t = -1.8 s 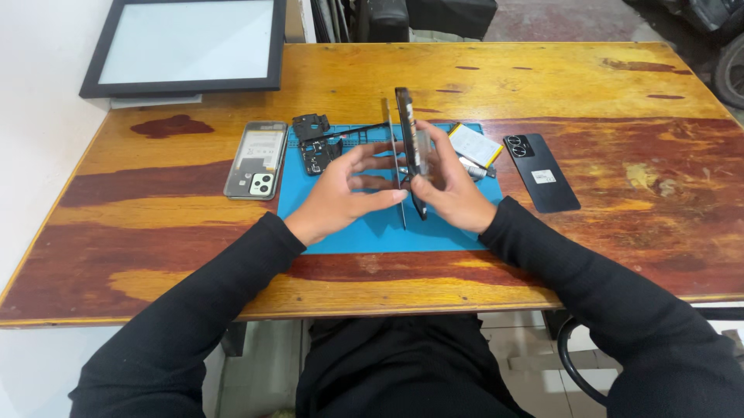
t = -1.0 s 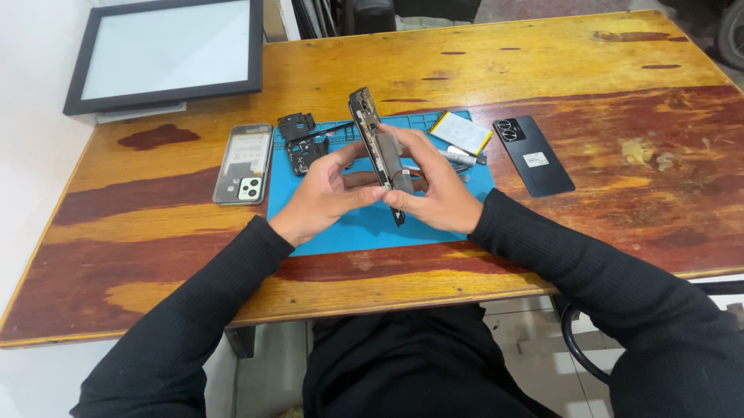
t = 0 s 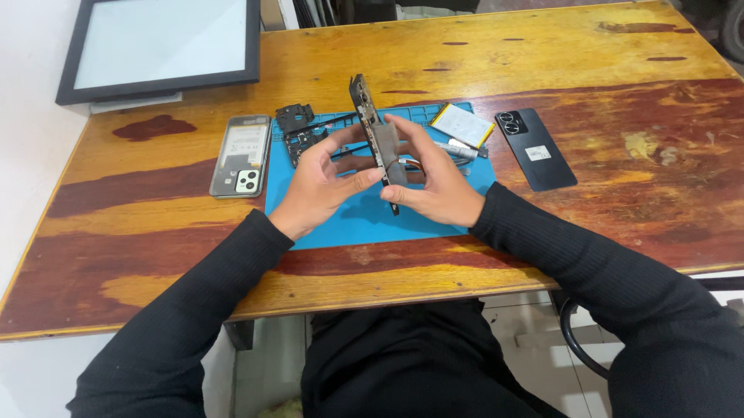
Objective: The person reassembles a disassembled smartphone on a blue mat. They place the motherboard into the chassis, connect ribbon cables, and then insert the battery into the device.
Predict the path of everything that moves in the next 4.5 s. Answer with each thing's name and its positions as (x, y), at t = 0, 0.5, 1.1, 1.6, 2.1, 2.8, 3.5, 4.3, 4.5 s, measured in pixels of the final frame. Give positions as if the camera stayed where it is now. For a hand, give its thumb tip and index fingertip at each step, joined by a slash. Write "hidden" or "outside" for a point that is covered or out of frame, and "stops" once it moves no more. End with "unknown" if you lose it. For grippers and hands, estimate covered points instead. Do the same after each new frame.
open smartphone chassis with motherboard: (378, 144) (374, 146) (373, 150) (363, 144) (354, 145) (365, 148) (365, 148) (360, 149) (359, 149)
left hand: (375, 177)/(371, 128) (372, 175)/(371, 130) (378, 182)/(341, 98) (371, 172)/(370, 128) (354, 162)/(355, 115) (365, 162)/(372, 132) (362, 161)/(367, 136) (359, 155)/(364, 142) (358, 153)/(364, 142)
right hand: (381, 197)/(385, 116) (380, 199)/(378, 132) (380, 211)/(373, 134) (376, 207)/(379, 129) (385, 190)/(377, 172) (384, 181)/(364, 144) (380, 186)/(363, 141) stops

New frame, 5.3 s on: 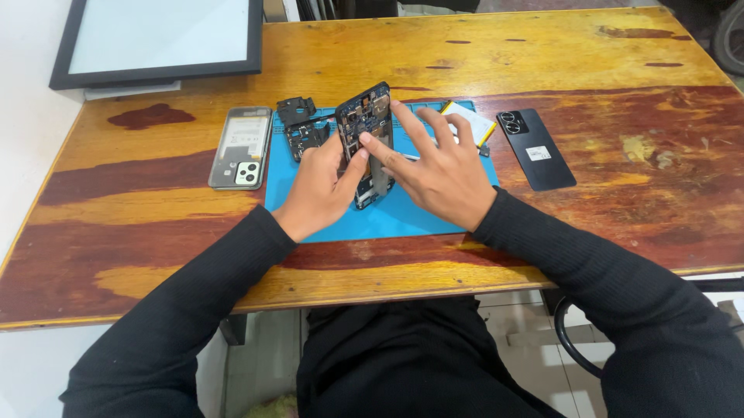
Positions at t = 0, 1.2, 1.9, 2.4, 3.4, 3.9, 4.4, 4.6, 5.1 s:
open smartphone chassis with motherboard: (367, 144) (368, 143) (363, 139) (360, 138) (381, 164) (379, 163) stops
white battery with yellow edges: (470, 123) (470, 123) (470, 123) (470, 123) (463, 118) (465, 99) (396, 171) (386, 178) (380, 178)
left hand: (365, 152)/(368, 143) (363, 154)/(365, 136) (360, 146)/(367, 128) (355, 141)/(364, 124) (373, 164)/(383, 146) (369, 163)/(381, 144) (363, 161)/(377, 144) (371, 163)/(378, 148) (372, 159)/(379, 146)
right hand: (387, 166)/(361, 136) (386, 168)/(365, 134) (381, 179)/(372, 124) (393, 163)/(403, 108) (452, 133)/(478, 111) (464, 87)/(472, 91) (401, 159)/(407, 159) (390, 169)/(396, 167) (401, 185)/(396, 174)

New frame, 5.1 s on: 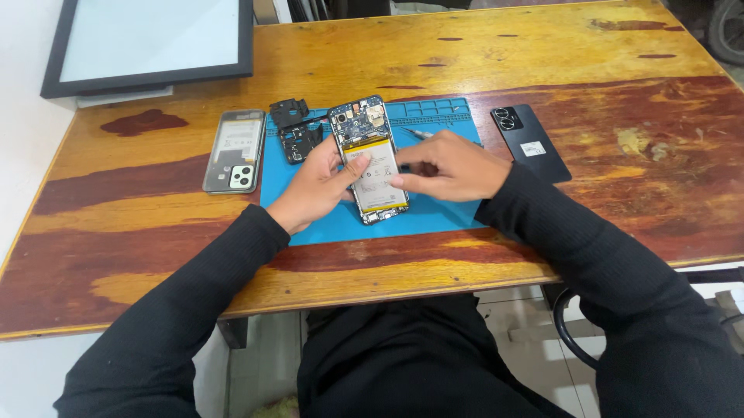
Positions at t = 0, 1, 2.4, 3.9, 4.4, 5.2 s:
open smartphone chassis with motherboard: (369, 160) (367, 154) (363, 159) (349, 149) (351, 151) (362, 150)
white battery with yellow edges: (374, 176) (373, 172) (363, 174) (354, 166) (355, 168) (366, 168)
left hand: (366, 158)/(373, 144) (361, 154)/(372, 140) (371, 163)/(363, 138) (359, 150)/(350, 124) (366, 157)/(355, 132) (359, 156)/(367, 132)
right hand: (395, 183)/(390, 172) (400, 195)/(398, 159) (388, 187)/(385, 148) (387, 171)/(375, 146) (386, 161)/(390, 138) (383, 161)/(391, 118)

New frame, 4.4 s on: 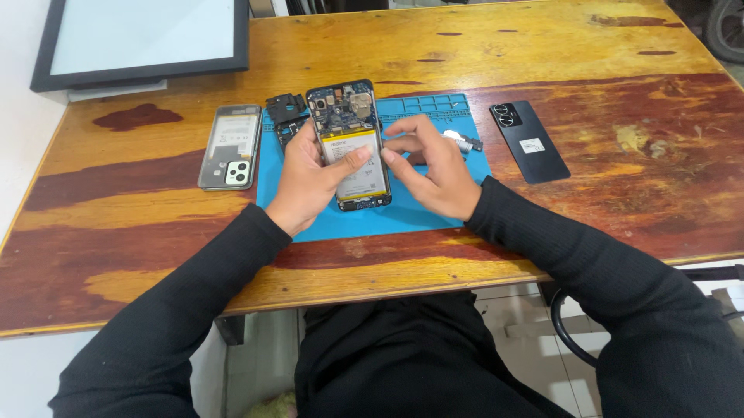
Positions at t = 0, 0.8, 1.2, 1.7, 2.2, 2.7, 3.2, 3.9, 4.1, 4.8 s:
right hand: (386, 156)/(389, 133) (383, 157)/(391, 113) (384, 155)/(383, 123) (377, 163)/(374, 138) (380, 159)/(376, 138) (381, 161)/(373, 132) (392, 165)/(367, 127) (388, 164)/(362, 135) (388, 164)/(362, 136) (384, 174)/(354, 145)

